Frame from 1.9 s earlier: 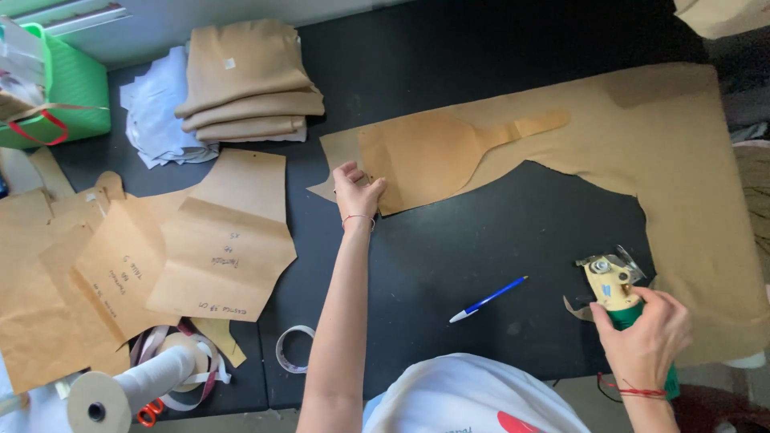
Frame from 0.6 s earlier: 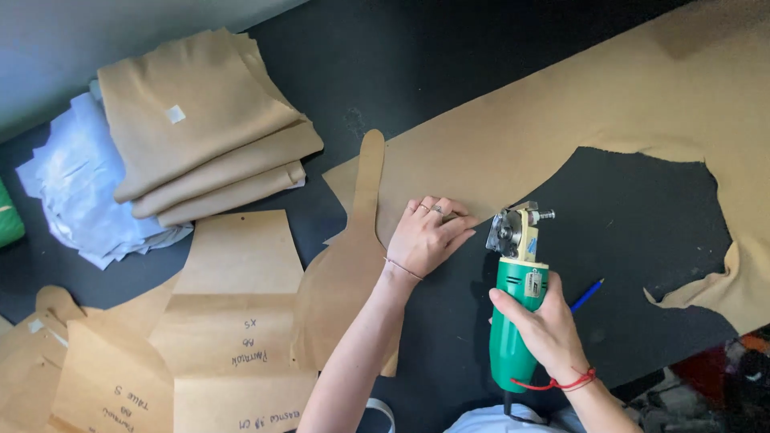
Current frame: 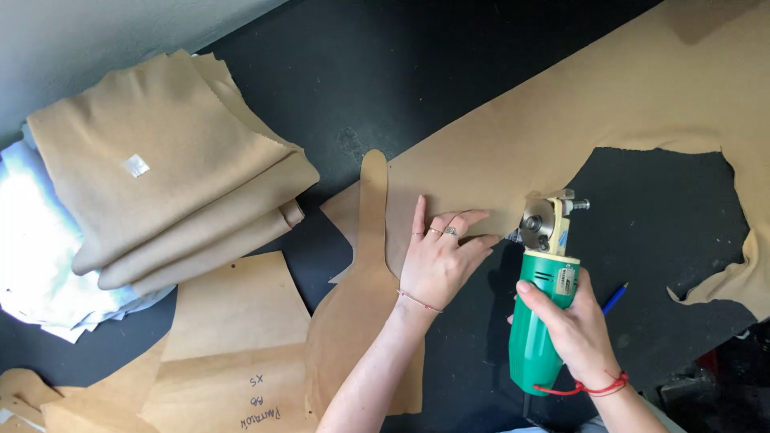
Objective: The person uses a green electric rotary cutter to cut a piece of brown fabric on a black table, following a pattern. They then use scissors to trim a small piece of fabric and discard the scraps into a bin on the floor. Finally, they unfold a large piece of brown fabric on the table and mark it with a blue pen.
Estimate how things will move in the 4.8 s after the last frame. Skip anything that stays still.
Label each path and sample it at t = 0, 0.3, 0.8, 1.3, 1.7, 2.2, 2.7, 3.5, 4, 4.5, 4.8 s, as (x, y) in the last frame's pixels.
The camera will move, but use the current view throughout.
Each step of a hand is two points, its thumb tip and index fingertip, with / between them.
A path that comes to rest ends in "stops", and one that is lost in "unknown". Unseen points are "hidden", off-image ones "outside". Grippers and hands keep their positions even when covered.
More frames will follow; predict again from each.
green electric rotary cutter: (544, 296) (552, 276) (547, 246) (535, 226) (552, 206) (586, 184) (611, 172) (651, 164) (675, 163) (697, 151) (711, 141)
left hand: (489, 243)/(492, 238) (492, 236)/(488, 239) (433, 228)/(450, 185) (427, 230)/(440, 180) (429, 227)/(437, 176) (423, 227)/(438, 175) (428, 223)/(441, 176) (425, 232)/(438, 179) (428, 235)/(441, 188) (432, 236)/(455, 201) (430, 241)/(459, 208)
right hand: (523, 285)/(541, 272) (528, 265)/(544, 250) (537, 222)/(547, 223) (548, 189)/(547, 200) (568, 161)/(548, 176) (604, 137)/(581, 157) (628, 124)/(599, 153) (641, 132)/(628, 150) (656, 147)/(650, 160) (675, 144)/(673, 158) (688, 133)/(686, 149)

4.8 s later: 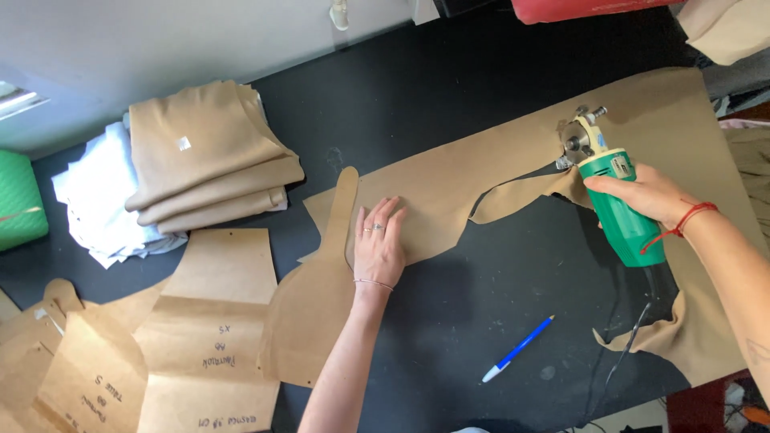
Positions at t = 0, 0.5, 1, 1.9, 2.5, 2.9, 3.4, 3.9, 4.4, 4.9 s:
green electric rotary cutter: (611, 190) (617, 160) (605, 179) (713, 326) (704, 368) (701, 381) (686, 362) (688, 344) (696, 336) (681, 313)
paddle-shaped brown fabric piece: (436, 186) (436, 186) (436, 186) (436, 192) (455, 230) (476, 243) (472, 239) (471, 240) stops
left hand: (379, 236)/(403, 212) (494, 289)/(507, 276) (491, 285)/(495, 270) (546, 197)/(528, 166) (583, 288)/(592, 280) (580, 323)/(597, 312) (597, 330)/(611, 311) stops
right hand: (590, 180)/(596, 196) (591, 155)/(600, 165) (585, 186)/(597, 171) (697, 327)/(707, 310) (683, 367)/(689, 352) (684, 379)/(686, 361) (665, 363)/(665, 344) (665, 348)/(669, 324) (676, 350)/(682, 324) (664, 335)/(667, 298)

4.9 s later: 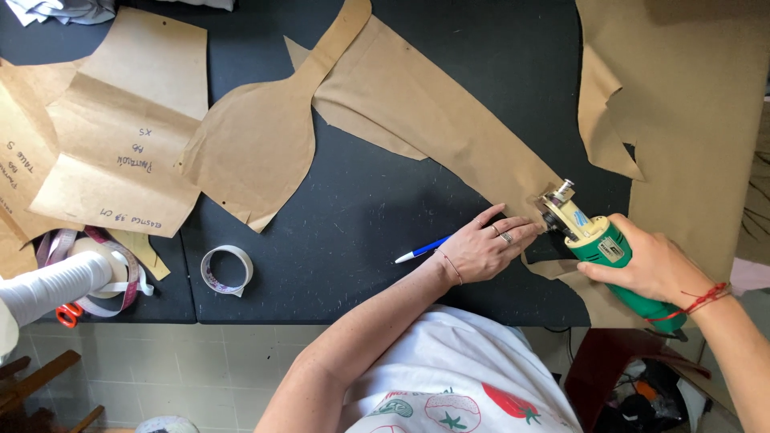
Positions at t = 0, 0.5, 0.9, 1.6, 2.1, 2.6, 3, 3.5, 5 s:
green electric rotary cutter: (609, 255) (592, 233) (580, 224) (576, 223) (561, 215) (537, 209) (521, 195) (526, 169) (564, 172)
paddle-shaped brown fabric piece: (425, 114) (419, 114) (410, 111) (405, 116) (408, 112) (400, 108) (396, 106) (394, 104) (393, 112)
left hand: (519, 247)/(540, 232) (519, 247)/(541, 232) (488, 219)/(484, 234) (396, 178)/(406, 173) (461, 191)/(472, 179) (458, 189)/(470, 180) (457, 188)/(469, 182) (460, 189)/(471, 182) (416, 198)/(407, 182)
right hand: (580, 270)/(603, 239) (564, 249)/(584, 220) (553, 241)/(574, 212) (549, 237)/(570, 208) (533, 228)/(560, 204) (507, 212)/(533, 199) (494, 195)/(523, 186) (499, 166)/(526, 152) (539, 184)/(568, 151)

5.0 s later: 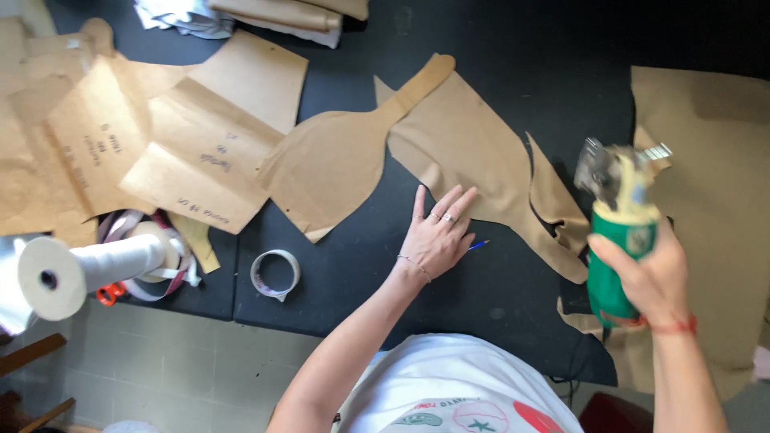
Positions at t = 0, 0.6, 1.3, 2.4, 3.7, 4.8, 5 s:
green electric rotary cutter: (621, 235) (588, 327) (443, 318) (438, 249) (450, 230) (544, 350) (559, 369)
paddle-shaped brown paper pattern: (332, 162) (332, 162) (313, 172) (305, 176) stops
paddle-shaped brown fabric piece: (467, 156) (488, 207) (483, 201) (504, 203) (524, 195) stops
small brown fabric scrap: hidden hidden hidden (433, 185) (382, 276) hidden hidden
left hand: (472, 236)/(466, 220) (436, 258)/(432, 252) (407, 205)/(397, 161) (415, 247)/(433, 236) (357, 290)/(367, 285) (373, 323)/(376, 325) (436, 258)/(437, 240)
right hand: (597, 241)/(624, 216) (567, 321)/(589, 306) (426, 309)/(464, 306) (428, 233)/(473, 239) (437, 200)/(485, 197) unknown

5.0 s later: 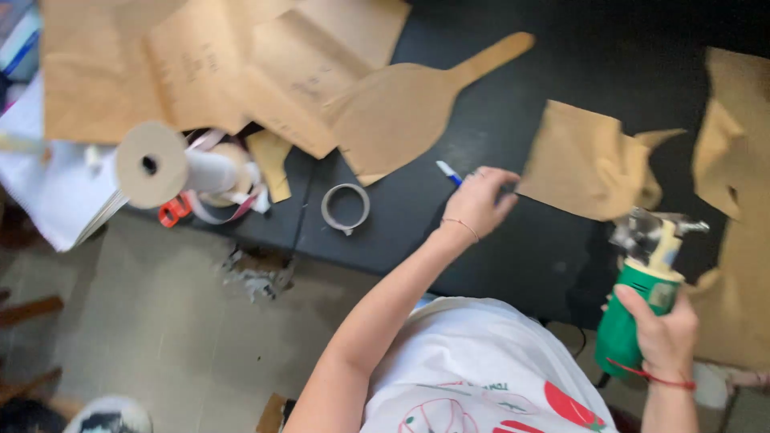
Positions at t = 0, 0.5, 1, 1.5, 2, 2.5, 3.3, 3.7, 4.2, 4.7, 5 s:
green electric rotary cutter: (640, 298) (637, 337) (639, 319) (645, 298) (655, 275) (655, 277) (652, 286) stops
paddle-shaped brown fabric piece: (580, 162) (559, 168) (480, 148) (463, 145) (483, 142) (540, 177) (346, 243) (245, 307) (164, 311) (235, 237) (364, 219)
orange-handled scissors: (174, 210) (174, 210) (174, 210) (174, 210) (174, 210) (174, 210) (174, 210) (174, 210) (191, 194) (361, 253) (480, 262)
left hand: (510, 200)/(512, 183) (531, 153)/(515, 153) (430, 139)/(429, 130) (427, 130)/(410, 136) (485, 122)/(467, 127) (505, 152)/(485, 141) (341, 246)/(330, 250) (210, 313)/(208, 316) (122, 328)/(122, 328) (215, 266)/(209, 252) (397, 246)/(394, 253)
right hand: (619, 289)/(642, 276) (628, 326)/(640, 322) (630, 308)/(644, 313) (624, 293)/(661, 295) (626, 279)/(687, 276) (627, 278)/(691, 273) (437, 221)/(432, 214) (233, 243)/(217, 244) (190, 209)/(181, 181) (349, 286)/(353, 267) (459, 294)/(462, 285)

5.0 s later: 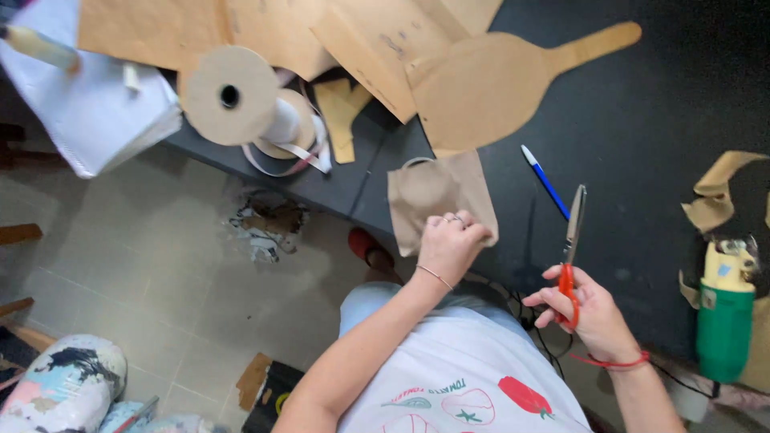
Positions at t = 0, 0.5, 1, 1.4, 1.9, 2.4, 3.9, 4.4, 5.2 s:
paddle-shaped brown fabric piece: (439, 198) (442, 200) (444, 198) (449, 200) (455, 202) (470, 208) outside hidden hidden
curved brown fabric scrap: (718, 192) (718, 192) (718, 192) (718, 192) (718, 192) (718, 192) (750, 184) (445, 249) (292, 220)
orange-handled scissors: (569, 262) (547, 299) (537, 287) (522, 261) (523, 246) (541, 224) (642, 252) (632, 296) hidden
left hand: (489, 233)/(484, 240) (488, 242)/(490, 242) (486, 247)/(490, 244) (486, 248)/(488, 247) (484, 254)/(486, 253) (488, 260)/(490, 262) (743, 172)/(723, 169) (433, 242)/(424, 228) (214, 290)/(220, 282)
right hand: (545, 292)/(547, 283) (586, 306)/(527, 325) (576, 285)/(517, 304) (553, 267)/(496, 273) (552, 253)/(500, 255) (571, 235)/(512, 234) (628, 273)/(644, 254) (467, 272)/(463, 260) (282, 251)/(275, 249)

